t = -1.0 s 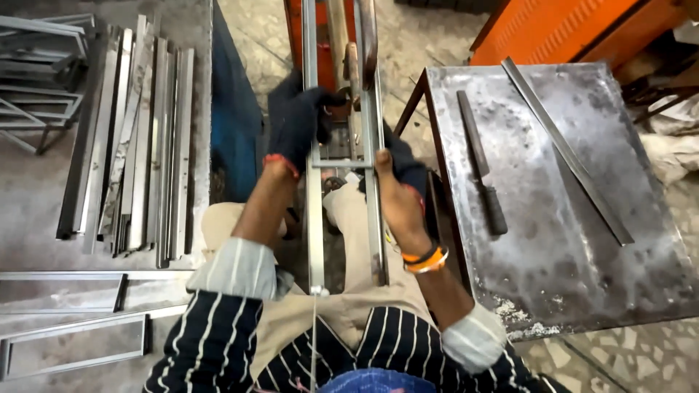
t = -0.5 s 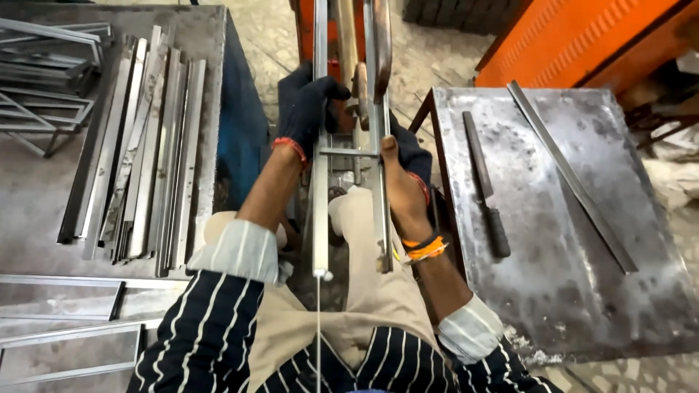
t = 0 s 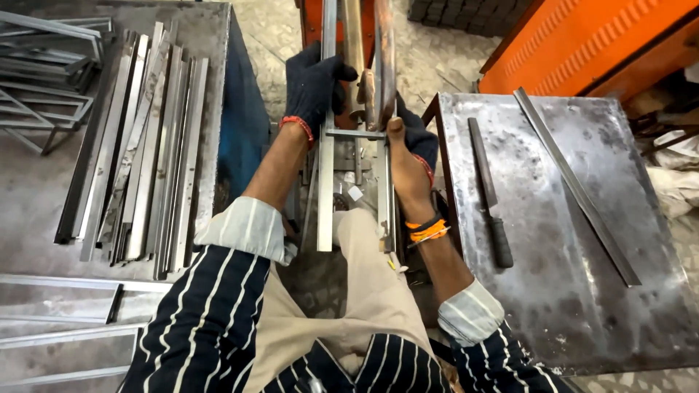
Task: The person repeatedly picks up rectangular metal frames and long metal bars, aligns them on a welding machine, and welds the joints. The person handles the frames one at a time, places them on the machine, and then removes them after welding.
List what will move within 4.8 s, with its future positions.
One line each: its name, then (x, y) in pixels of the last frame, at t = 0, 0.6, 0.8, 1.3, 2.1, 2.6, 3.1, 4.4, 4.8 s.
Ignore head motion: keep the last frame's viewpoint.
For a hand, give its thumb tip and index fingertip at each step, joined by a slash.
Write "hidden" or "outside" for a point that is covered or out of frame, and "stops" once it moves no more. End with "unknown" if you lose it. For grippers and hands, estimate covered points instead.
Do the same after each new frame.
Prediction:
rectangular metal frame with long side bars: (356, 59) (354, 76) (354, 78) (357, 87) (342, 185) (262, 187) (190, 231) (241, 211) (242, 215)
left hand: (337, 61)/(342, 66) (335, 83)/(338, 78) (337, 85)/(340, 81) (338, 94)/(341, 96) (320, 197)/(329, 199) (249, 199)/(251, 190) (179, 254)/(187, 247) (251, 125)/(215, 108) (234, 128)/(216, 118)
right hand: (395, 121)/(382, 129) (405, 142)/(392, 160) (403, 142)/(392, 162) (394, 158)/(382, 152) (363, 282)/(369, 248) (295, 228)/(316, 237) (246, 265)/(269, 269) (252, 171)/(251, 169) (253, 181)/(254, 178)

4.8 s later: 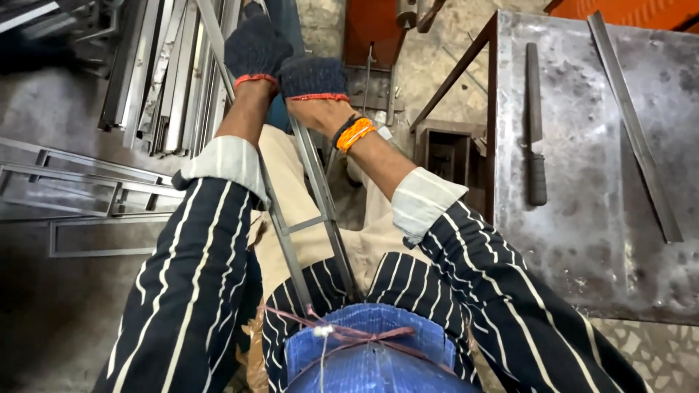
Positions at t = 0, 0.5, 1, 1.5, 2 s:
rectangular metal frame with long side bars: (275, 126) (277, 127) (279, 132) (284, 131) (289, 142)
left hand: (274, 30)/(256, 16) (293, 26)/(272, 16) (284, 23)/(272, 29) (293, 42)/(279, 37) (321, 45)/(285, 28)
right hand: (291, 86)/(292, 83) (293, 95)/(298, 90) (287, 99)/(289, 112) (298, 106)/(301, 121) (439, 121)/(450, 115)

